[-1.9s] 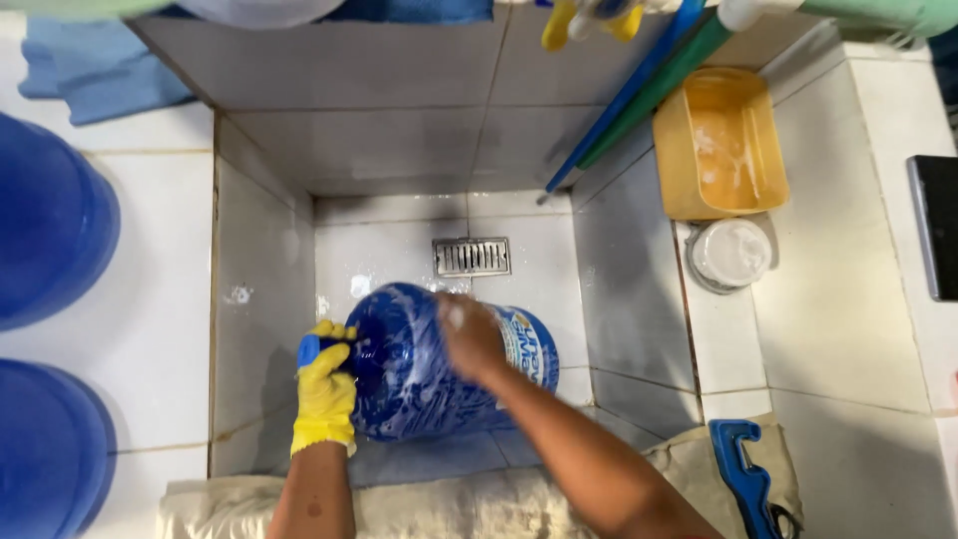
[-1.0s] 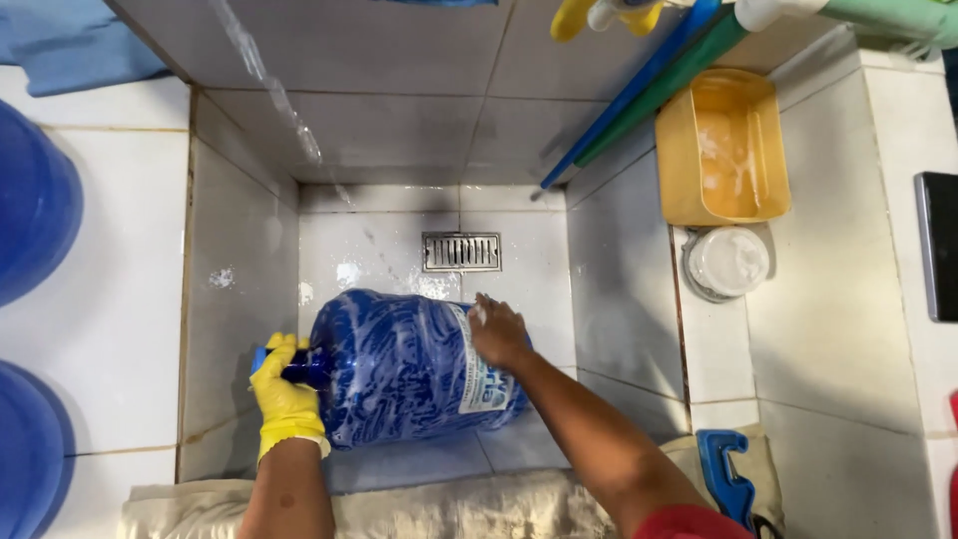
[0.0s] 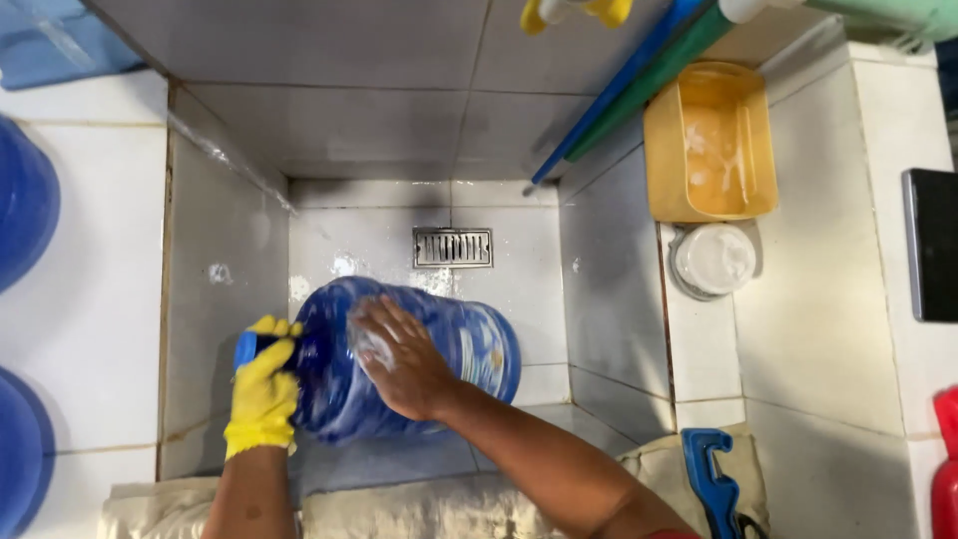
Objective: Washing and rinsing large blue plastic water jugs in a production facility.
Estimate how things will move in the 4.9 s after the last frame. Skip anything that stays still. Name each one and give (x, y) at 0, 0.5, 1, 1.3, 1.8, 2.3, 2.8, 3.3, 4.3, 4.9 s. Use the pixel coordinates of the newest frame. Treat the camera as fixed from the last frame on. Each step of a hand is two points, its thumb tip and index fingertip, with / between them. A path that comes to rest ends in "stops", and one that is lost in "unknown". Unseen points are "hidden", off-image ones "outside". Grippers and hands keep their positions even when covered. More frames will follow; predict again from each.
large blue water jug with label: (397, 359) (395, 364) (426, 372) (451, 398) (453, 424) (367, 415) (232, 359) (157, 364) (326, 314) (360, 311)
blue jug cap: (247, 349) (232, 357) (324, 344) (383, 352) (311, 397) (184, 405) (90, 308) (63, 273) (178, 287) (209, 315)
silver steel wool scrubber: (371, 341) (495, 321) (391, 367) (504, 333) (635, 352) (453, 90) (195, 287) (238, 192) (588, 337) (722, 402)
left hand: (292, 342)/(272, 319) (268, 343)/(253, 329) (374, 337)/(342, 313) (442, 349)/(397, 321) (364, 380)/(324, 355) (227, 364)/(202, 341) (161, 271)/(122, 262) (143, 242)/(97, 228) (240, 260)/(188, 254) (267, 281)/(206, 278)
right hand: (361, 351)/(352, 318) (484, 314)/(490, 316) (378, 417)/(379, 369) (501, 339)/(497, 315) (616, 336)/(617, 317) outside (212, 330)/(192, 279) (287, 207)/(286, 151) (596, 355)/(596, 312) (432, 334)/(410, 304)

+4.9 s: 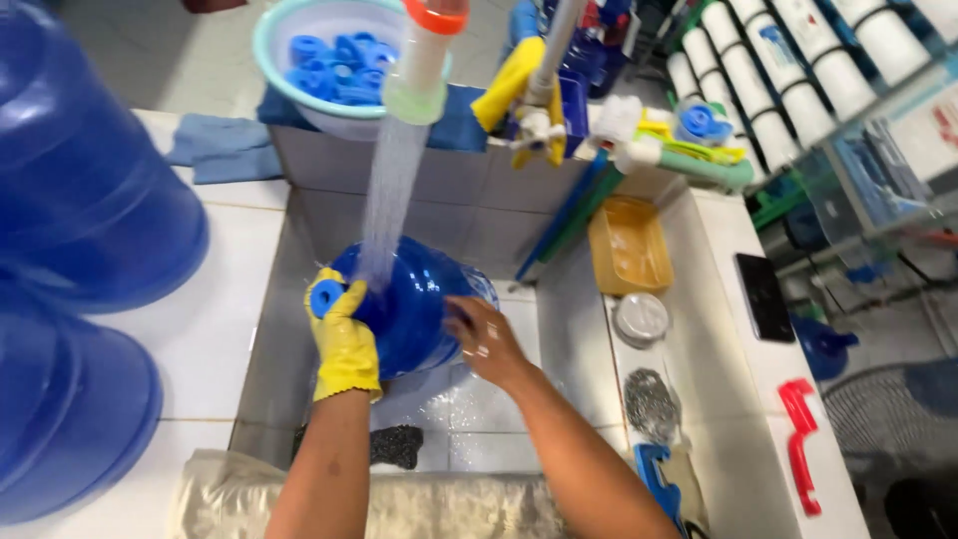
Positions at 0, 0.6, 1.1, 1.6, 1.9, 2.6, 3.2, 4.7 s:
large blue water jug with label: (413, 305) (356, 314) (407, 372) (487, 382) (493, 382) (485, 382) (476, 387) (476, 387)
blue jug cap: (326, 298) (311, 311) (389, 354) (497, 365) (501, 363) (475, 351) (450, 339) hidden
blue cap opener tool: (659, 482) hidden hidden (654, 475) (677, 460) (516, 367) (640, 468) (634, 481)
left hand: (362, 283)/(325, 280) (370, 310)/(327, 282) (438, 370)/(403, 330) (523, 392)/(506, 351) (496, 343)/(501, 329) (488, 325)/(523, 346) (409, 305)/(459, 315) (391, 418)/(403, 424)
right hand: (456, 321)/(445, 302) (523, 156)/(590, 123) (542, 132)/(600, 130) (647, 517)/(672, 492) (669, 514)/(682, 480) (508, 396)/(513, 394) (633, 495)/(655, 472) (394, 432)/(396, 428)

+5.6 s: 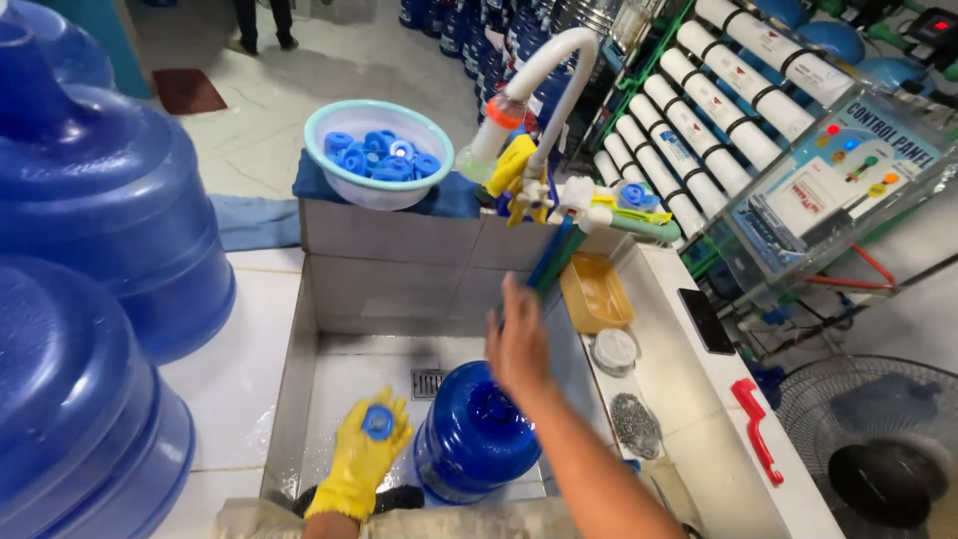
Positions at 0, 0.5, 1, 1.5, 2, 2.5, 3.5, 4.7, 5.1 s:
blue jug cap: (377, 422) (423, 264) (477, 355) (523, 431) (482, 409) (469, 382) hidden (402, 390) (387, 403)
red scrub brush: (756, 430) (756, 430) (756, 430) (746, 401) (625, 301) (570, 334) (449, 323) (408, 399) (389, 417)
left hand: (370, 398)/(391, 388) (399, 240)/(421, 230) (469, 399)/(455, 425) (530, 383)/(517, 413) (484, 386)/(492, 388) (463, 355)/(473, 352) (416, 297)/(413, 294) (381, 374)/(416, 365) (361, 378)/(398, 378)
right hand: (492, 315)/(507, 275) (517, 185)/(543, 167) (571, 354)/(574, 335) (749, 440)/(750, 438) (630, 311)/(626, 319) (586, 354)/(581, 345) (532, 183)/(543, 186) (429, 418)/(415, 407) (403, 443)/(395, 419)

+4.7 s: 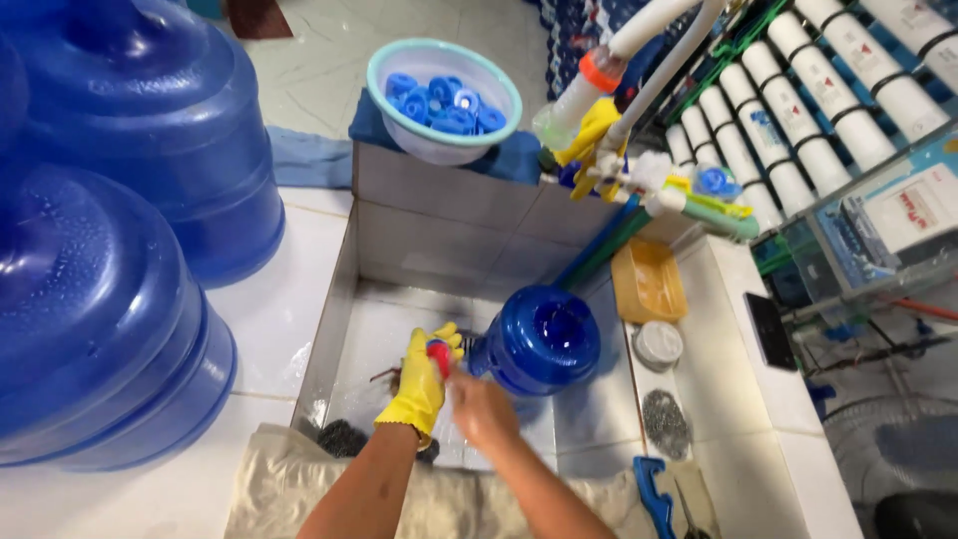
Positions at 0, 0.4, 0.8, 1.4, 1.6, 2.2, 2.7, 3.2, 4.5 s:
blue jug cap: (436, 349) (419, 360) (437, 368) (436, 371) (439, 367) (448, 358) (455, 349) hidden (450, 375)
red scrub brush: (442, 361) (419, 375) (456, 360) (478, 384) (474, 364) (480, 373) (485, 366) (484, 365) (494, 350)
left hand: (417, 330)/(452, 326) (398, 331)/(433, 336) (423, 344)/(438, 343) (417, 349)/(431, 344) (423, 349)/(455, 347) (427, 341)/(461, 355) (445, 335)/(472, 344) (432, 346)/(449, 351) (455, 354)/(460, 355)
right hand: (459, 383)/(447, 369) (430, 403)/(425, 377) (461, 386)/(455, 366) (485, 429)/(468, 399) (477, 394)/(461, 370) (486, 395)/(477, 365) (494, 394)/(481, 365) (489, 390)/(471, 367) (489, 380)/(478, 362)

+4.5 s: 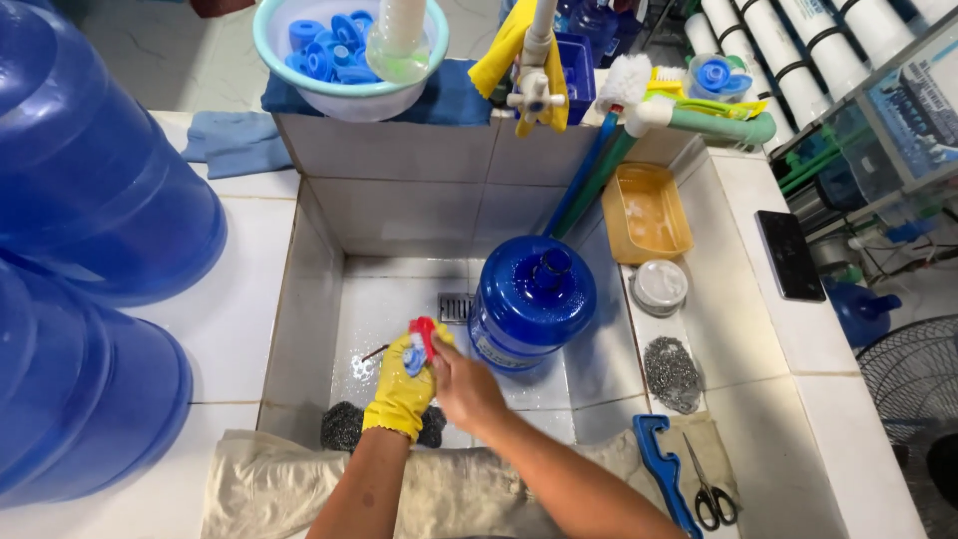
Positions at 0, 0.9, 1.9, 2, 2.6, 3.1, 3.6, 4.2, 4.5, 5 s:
blue jug cap: (415, 356) hidden hidden (420, 342) (412, 345) (394, 343) (377, 341) (369, 327) (372, 340) (379, 337)
red scrub brush: (427, 335) (433, 322) (421, 353) (434, 322) (420, 334) (413, 357) (369, 371) (355, 346) (378, 329) (357, 333)
left hand: (418, 333)/(424, 333) (408, 307)/(442, 329) (391, 317)/(428, 317) (405, 317)/(427, 315) (413, 313)/(421, 323) (386, 329)/(399, 300) (346, 320)/(395, 321) (351, 303)/(395, 306) (333, 306)/(391, 323) (348, 307)/(384, 315)
right hand: (438, 364)/(431, 344) (443, 363)/(434, 336) (441, 387)/(430, 351) (448, 357)/(443, 327) (440, 365)/(432, 337) (429, 383)/(425, 354) (389, 405)/(377, 374) (372, 376)/(370, 348) (385, 363)/(388, 332) (359, 378)/(359, 345)

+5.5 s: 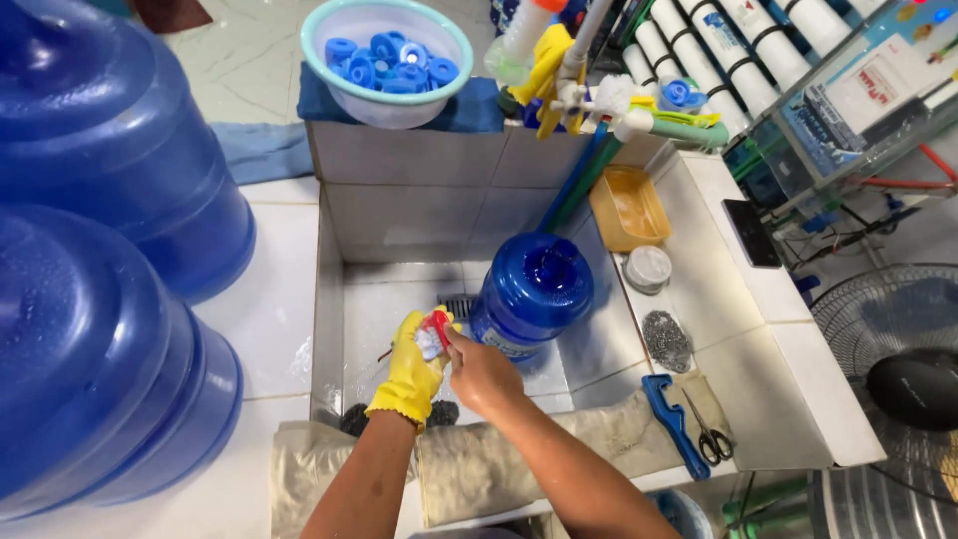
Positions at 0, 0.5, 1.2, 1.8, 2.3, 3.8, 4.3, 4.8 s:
blue jug cap: (428, 341) (452, 344) (442, 351) (447, 309) (451, 270) hidden (441, 304) (435, 268)
red scrub brush: (440, 328) (492, 322) (810, 319) (598, 284) (494, 254) hidden (812, 354) (810, 315)
left hand: (413, 310)/(434, 305) (459, 312)/(467, 314) (439, 331)/(455, 321) (540, 285)/(541, 284) (451, 223)/(446, 221) (420, 328)/(430, 342) (432, 277)/(460, 274) (410, 249)/(425, 247)
right hand: (449, 367)/(438, 357) (486, 349)/(474, 324) (785, 341)/(800, 341) (600, 311)/(594, 311) (571, 82)/(585, 83) unknown

